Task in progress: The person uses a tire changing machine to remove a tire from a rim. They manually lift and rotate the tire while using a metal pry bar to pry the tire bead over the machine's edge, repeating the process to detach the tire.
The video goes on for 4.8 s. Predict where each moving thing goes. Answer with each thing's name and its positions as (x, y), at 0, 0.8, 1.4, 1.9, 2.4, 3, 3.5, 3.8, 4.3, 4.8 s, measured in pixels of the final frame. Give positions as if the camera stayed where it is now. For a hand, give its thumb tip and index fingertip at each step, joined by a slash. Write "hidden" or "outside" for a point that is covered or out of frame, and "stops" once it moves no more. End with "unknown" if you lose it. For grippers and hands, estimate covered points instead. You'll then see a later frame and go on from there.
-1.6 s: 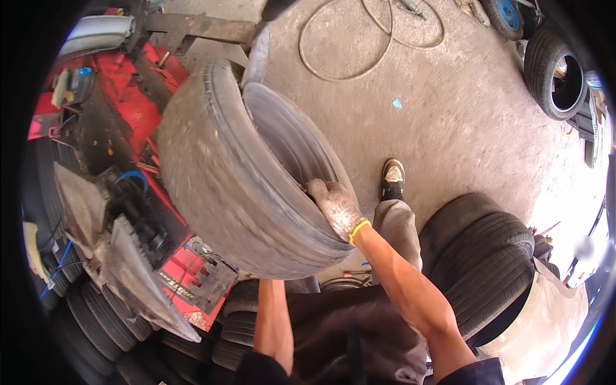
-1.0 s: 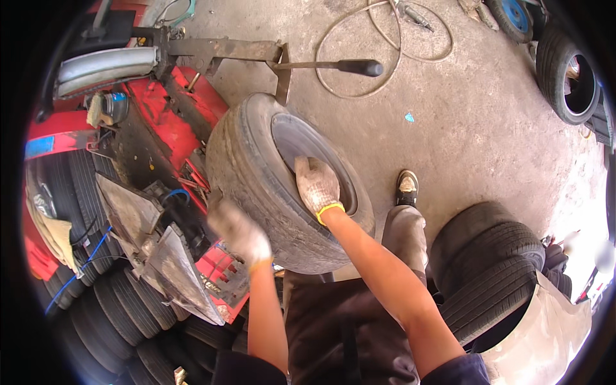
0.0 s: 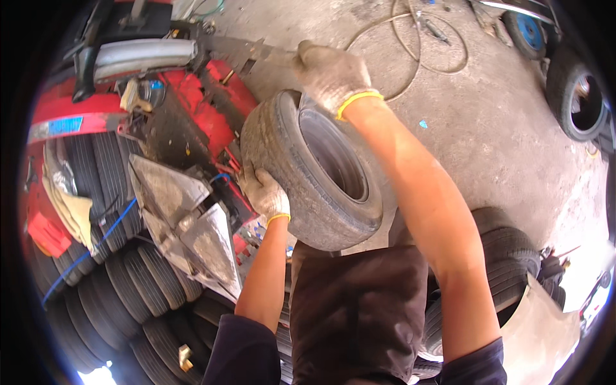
metal bead breaker lever with black grip: (310, 64) (299, 61) (310, 63) (308, 67) (309, 75) (308, 80) (307, 82) (307, 83) (308, 86) (306, 88)
left hand: (258, 167)/(247, 160) (257, 164)/(248, 159) (277, 152)/(250, 152) (287, 153)/(249, 152) (277, 153)/(251, 152) stops
right hand: (294, 57)/(309, 59) (287, 63)/(296, 62) (312, 67)/(316, 62) (309, 68)/(313, 63) (311, 61)/(292, 54) (308, 64)/(299, 59) (309, 63)/(314, 59) (309, 62)/(313, 58) (305, 67)/(306, 61) (291, 72)/(281, 64)

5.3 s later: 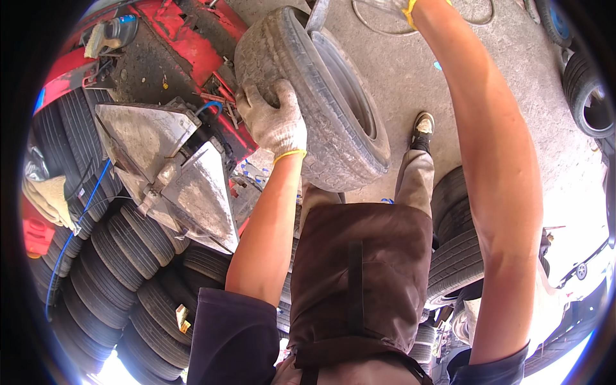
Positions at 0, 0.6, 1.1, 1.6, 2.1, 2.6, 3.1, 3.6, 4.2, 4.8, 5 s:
metal bead breaker lever with black grip: (320, 8) outside (318, 2) (310, 14) outside outside outside outside outside (301, 10) (296, 9)
left hand: (282, 81)/(246, 82) (281, 82)/(245, 82) (281, 82)/(244, 83) (278, 84)/(244, 85) (275, 85)/(242, 86) (274, 85)/(240, 87) (275, 87)/(242, 87) (277, 88)/(243, 86) (276, 88)/(242, 88) (266, 96)/(240, 92) (267, 99)/(241, 91)
right hand: outside outside outside (309, 2)/(316, 3) (307, 12)/(308, 11) (304, 17)/(304, 17) (305, 10)/(307, 8) (308, 13)/(309, 10) (304, 14)/(306, 9) (285, 42)/(290, 37) (291, 41)/(299, 39)

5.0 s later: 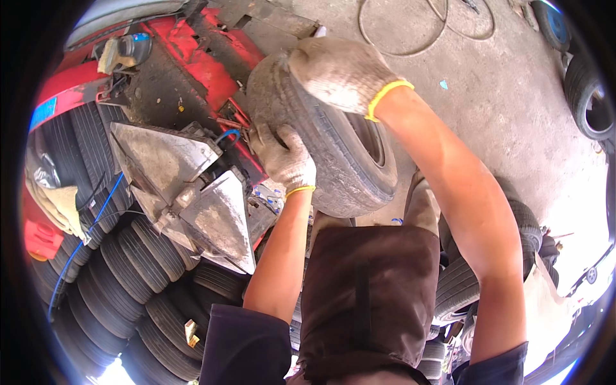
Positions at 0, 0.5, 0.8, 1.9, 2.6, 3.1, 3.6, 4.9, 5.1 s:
worn tire on grey rim: (321, 137) (310, 131) (305, 125) (335, 109) (327, 113) stops
metal bead breaker lever with black grip: (310, 40) (289, 51) (283, 44) (367, 18) (348, 3) (339, 6) (339, 12) (336, 15) (335, 15)
left hand: (282, 127)/(257, 118) (284, 129)/(261, 118) (292, 133)/(266, 122) (293, 102)/(268, 96) (270, 99)/(251, 99) (270, 101)/(252, 97) (274, 103)/(255, 101) (274, 105)/(254, 101) unknown
right hand: (306, 74)/(313, 71) (306, 53)/(305, 51) (317, 54)/(310, 52) (398, 26)/(386, 31) (348, 12)/(350, 25) (352, 11)/(350, 22) (353, 16)/(351, 24) (348, 19)/(349, 28) (348, 18)/(348, 28)

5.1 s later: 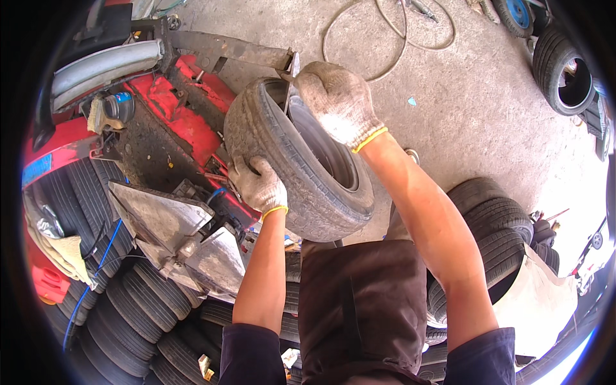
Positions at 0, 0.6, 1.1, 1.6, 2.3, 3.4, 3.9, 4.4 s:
worn tire on grey rim: (299, 160) (299, 161) (299, 161) (299, 161) (294, 153) (315, 159) (317, 193) hidden
metal bead breaker lever with black grip: (290, 80) (289, 81) (289, 82) (292, 81) (291, 72) (309, 97) stops
right hand: (301, 82)/(304, 86) (301, 80)/(303, 86) (301, 79)/(303, 85) (302, 81)/(305, 87) (282, 70)/(276, 100) (434, 205)/(434, 205) (411, 294)/(408, 291) (434, 266)/(426, 263)

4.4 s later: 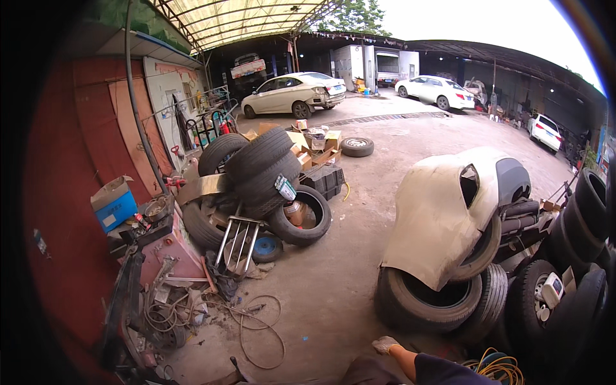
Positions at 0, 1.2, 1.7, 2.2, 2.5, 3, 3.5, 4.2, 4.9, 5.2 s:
right hand: (375, 344)/(376, 350) (385, 347)/(384, 354) (369, 351)/(372, 355) (366, 355)/(367, 356) (367, 357)/(368, 357) (364, 351)/(365, 356) stops

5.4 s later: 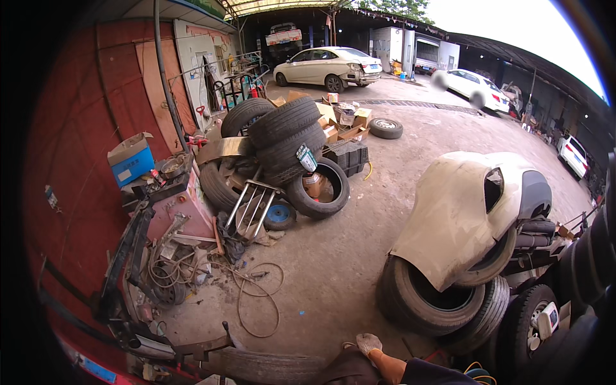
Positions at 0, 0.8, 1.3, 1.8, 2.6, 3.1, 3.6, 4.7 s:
worn tire on grey rim: (266, 367) (265, 368) (265, 368) (267, 366) (250, 360) (257, 359) (247, 361) (254, 357)
metal bead breaker lever with black grip: (228, 334) (228, 334) (228, 334) (228, 334) (228, 334) (228, 334) (225, 335) (250, 327)
left hand: outside outside outside outside (239, 369)/(232, 373) (245, 371)/(239, 374) (245, 370)/(238, 373) (254, 373)/(246, 376)
right hand: (360, 335)/(360, 340) (359, 335)/(359, 340) (359, 334)/(359, 340) (367, 332)/(368, 338) (250, 301)/(255, 305) (222, 309)/(225, 313) (218, 326)/(217, 325) (245, 304)/(246, 305)

